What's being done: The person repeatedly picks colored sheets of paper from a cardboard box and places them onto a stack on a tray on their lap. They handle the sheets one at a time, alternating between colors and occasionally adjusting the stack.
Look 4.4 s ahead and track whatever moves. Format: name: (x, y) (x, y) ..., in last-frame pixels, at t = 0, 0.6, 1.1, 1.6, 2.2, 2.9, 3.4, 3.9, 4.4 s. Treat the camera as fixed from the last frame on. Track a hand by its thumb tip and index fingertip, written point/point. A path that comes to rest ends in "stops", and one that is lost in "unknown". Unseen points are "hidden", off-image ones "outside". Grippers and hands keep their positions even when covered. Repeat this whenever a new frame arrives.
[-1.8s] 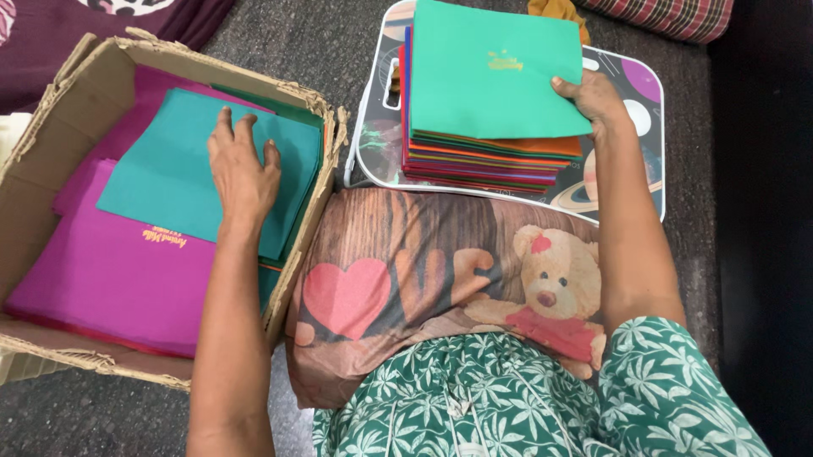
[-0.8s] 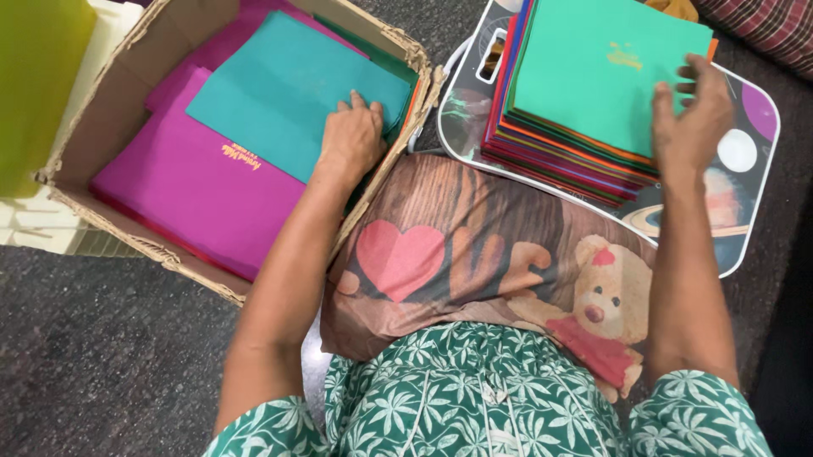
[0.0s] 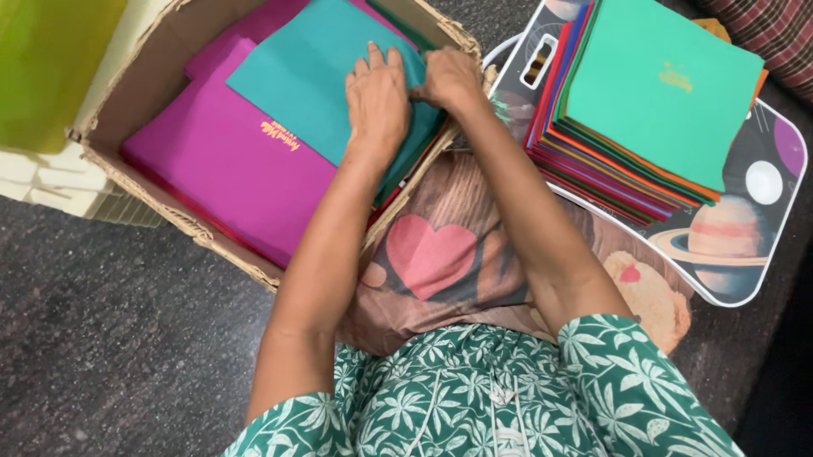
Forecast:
teal sheet: (333, 89) (337, 88) (318, 90) (603, 59) (656, 80) (666, 91) stops
plain magenta sheet: (254, 25) (254, 25) (254, 25) (254, 25) (254, 25) (254, 25) (309, 32) (317, 37) (321, 37)
left hand: (394, 85)/(388, 60) (390, 70)/(376, 19) (380, 75)/(368, 11) (380, 65)/(366, 9) (389, 79)/(390, 27) (400, 109)/(388, 62) (373, 82)/(367, 51) (360, 86)/(360, 79) (383, 59)/(373, 55)
right hand: (408, 92)/(429, 61) (410, 87)/(414, 64) (408, 101)/(418, 100) outside/(702, 2) (721, 90)/(720, 87) (730, 95)/(730, 91) (768, 92)/(791, 75) (758, 69)/(772, 40) (568, 63)/(559, 57)

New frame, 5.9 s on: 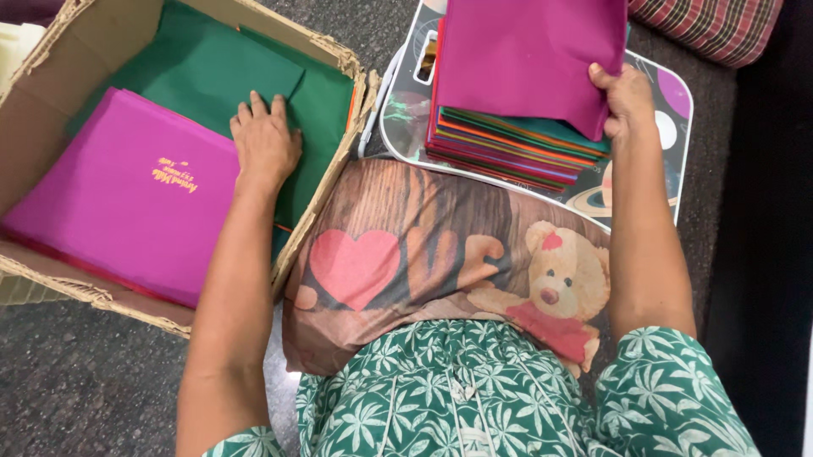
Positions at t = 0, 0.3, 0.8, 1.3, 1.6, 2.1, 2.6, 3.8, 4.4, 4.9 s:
plain magenta sheet: (531, 48) (542, 51) (552, 51) (553, 51) (552, 65) (541, 62) (541, 62) hidden hidden hidden
dark green sheet: (203, 74) (203, 74) (203, 74) (203, 74) (205, 74) (190, 80) (349, 91) (550, 55) (551, 50) (541, 46)
purple sheet with gold text: (133, 193) (133, 193) (133, 193) (133, 193) (133, 193) (133, 193) (133, 193) (139, 187) (190, 148) (193, 132)
left hand: (296, 132)/(277, 94) (271, 125)/(267, 94) (269, 119)/(264, 112) (263, 117)/(265, 111) (279, 120)/(265, 114) (260, 93)/(260, 114) (393, 159)/(392, 142) (250, 132)/(248, 136) (276, 111)/(273, 104) (287, 87)/(279, 76)
right hand: (591, 62)/(589, 57) (602, 65)/(599, 56) (610, 70)/(611, 57) (610, 73)/(610, 66) (607, 78)/(619, 62) (607, 61)/(615, 37) (401, 15)/(401, 46) (594, 78)/(598, 60) (601, 68)/(629, 30) (543, 54)/(561, 30)

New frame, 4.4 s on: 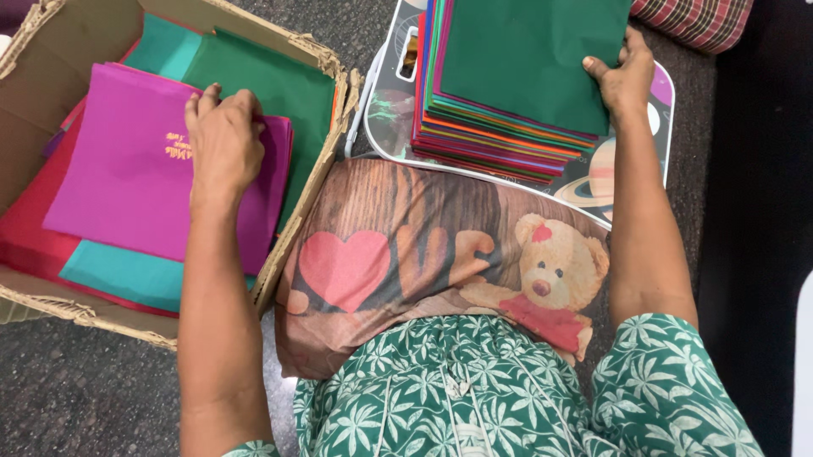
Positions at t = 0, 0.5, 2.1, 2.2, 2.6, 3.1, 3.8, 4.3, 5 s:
purple sheet with gold text: (168, 165) (164, 151) (187, 120) (190, 120) hidden hidden (523, 42) (526, 46) (538, 38)
bright red sheet with gold text: hidden hidden hidden (150, 188) (150, 188) (216, 116) (218, 117) (217, 119) (221, 112)
left hand: (257, 121)/(253, 114) (265, 97)/(256, 86) (159, 65)/(144, 75) (156, 65)/(139, 72) (115, 72)/(45, 61) (253, 107)/(224, 85) (258, 118)/(231, 99) (307, 183)/(285, 125) (295, 187)/(295, 140)
right hand: (584, 62)/(611, 23) (525, 51)/(542, 26) (234, 182)/(246, 170) (235, 171)/(244, 166) unknown

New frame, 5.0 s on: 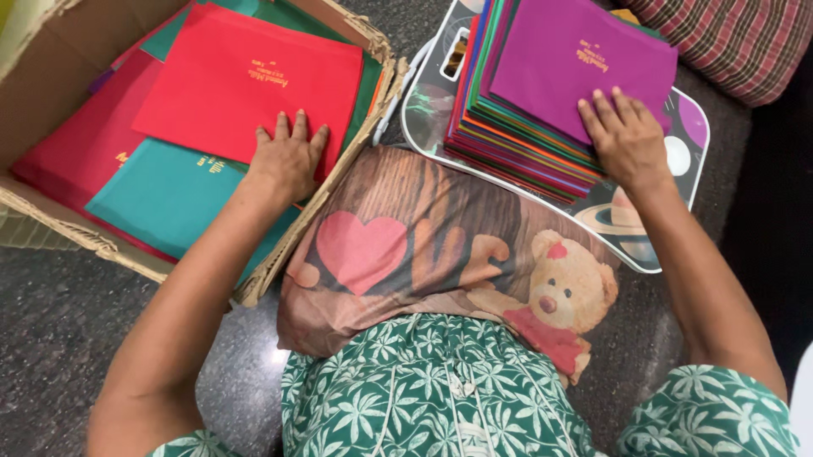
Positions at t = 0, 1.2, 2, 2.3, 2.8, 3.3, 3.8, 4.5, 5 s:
bright red sheet with gold text: (252, 89) (535, 67) (574, 76) (572, 77) (572, 72) (579, 74) (573, 75) (552, 74) (556, 75)
left hand: (313, 173)/(321, 127) (420, 155)/(441, 111) (469, 90)/(470, 82) (470, 100)/(475, 88) (461, 72)/(460, 62) (468, 64)/(471, 49) (472, 45)/(456, 37) (466, 61)/(455, 15) (467, 61)/(458, 26)
right hand: (600, 123)/(584, 95) (623, 50)/(635, 57) (614, 85)/(622, 67) (609, 84)/(620, 67) (547, 133)/(564, 112) (500, 117)/(511, 98) (519, 111)/(518, 89) (584, 157)/(580, 112) (566, 160)/(574, 128)

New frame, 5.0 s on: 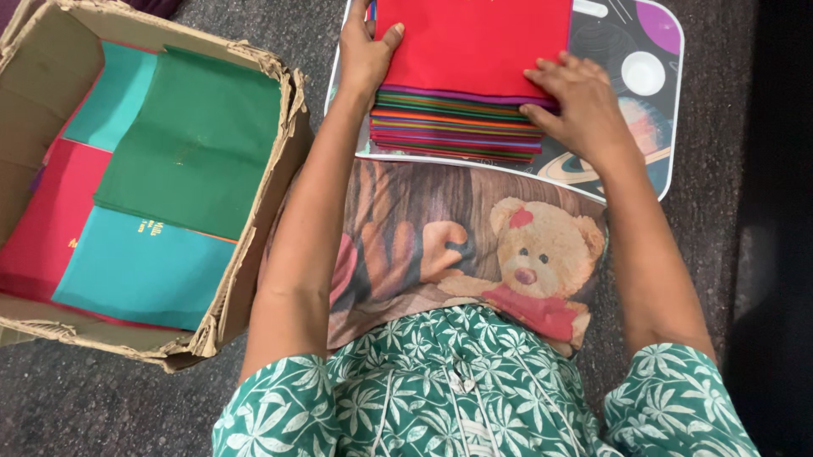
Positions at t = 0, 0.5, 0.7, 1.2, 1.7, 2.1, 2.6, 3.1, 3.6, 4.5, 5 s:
green sheet: (193, 140) (193, 140) (193, 140) (193, 140) (193, 140) (193, 140) (208, 127) (170, 125) (272, 101) outside (511, 0)
orange sheet: hidden hidden hidden hidden hidden hidden hidden (124, 158) (124, 158) (124, 158) (199, 138)
left hand: (400, 31)/outside (450, 93)/(441, 51) (438, 62)/(441, 30) (431, 84)/(446, 44) (419, 93)/(426, 60) (394, 107)/(402, 75) (283, 157)/(275, 120) (244, 117)/(230, 115) (337, 153)/(334, 127) (309, 135)/(303, 96) (301, 154)/(281, 120)
right hand: (531, 109)/(531, 71) (545, 79)/(526, 43) (562, 28)/(553, 13) (549, 80)/(533, 39) (546, 97)/(535, 56) (561, 126)/(553, 78) (569, 124)/(568, 77) (504, 100)/(499, 74) (336, 51)/(347, 58) (576, 12)/outside (586, 22)/(589, 0)

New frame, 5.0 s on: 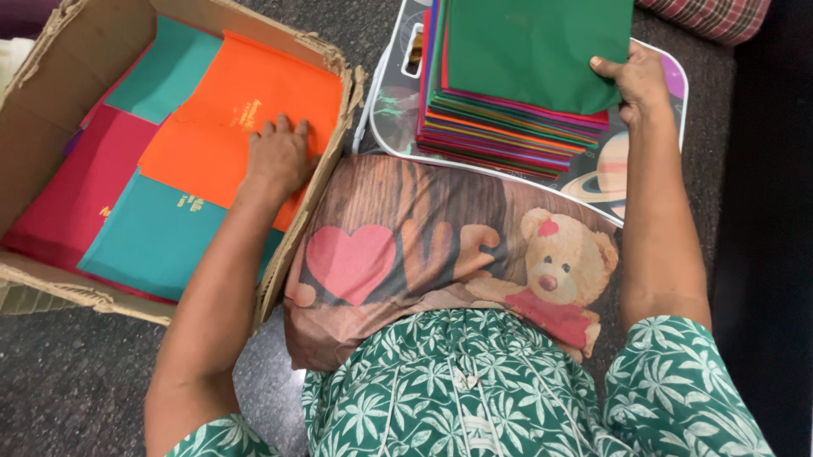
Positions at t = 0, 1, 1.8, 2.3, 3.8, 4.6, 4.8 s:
green sheet: (536, 36) (493, 56) (493, 56) hidden hidden hidden hidden
orange sheet: (244, 127) (220, 139) (373, 33) (526, 24) (519, 29) stops
turquoise sheet with gold text: (165, 71) (165, 71) (165, 71) (165, 71) (191, 91) (269, 84) (273, 85)
left hand: (319, 157)/(302, 123) (297, 104)/(285, 104) (335, 113)/(331, 72) (329, 125)/(319, 83) (266, 105)/(263, 106) (348, 148)/(355, 113) (347, 148)/(354, 115)
right hand: (592, 63)/(595, 45) (495, 33)/(485, 35) outside (604, 59)/(608, 44) (518, 77)/(520, 58) (371, 78)/(373, 38) (369, 73)/(382, 51)

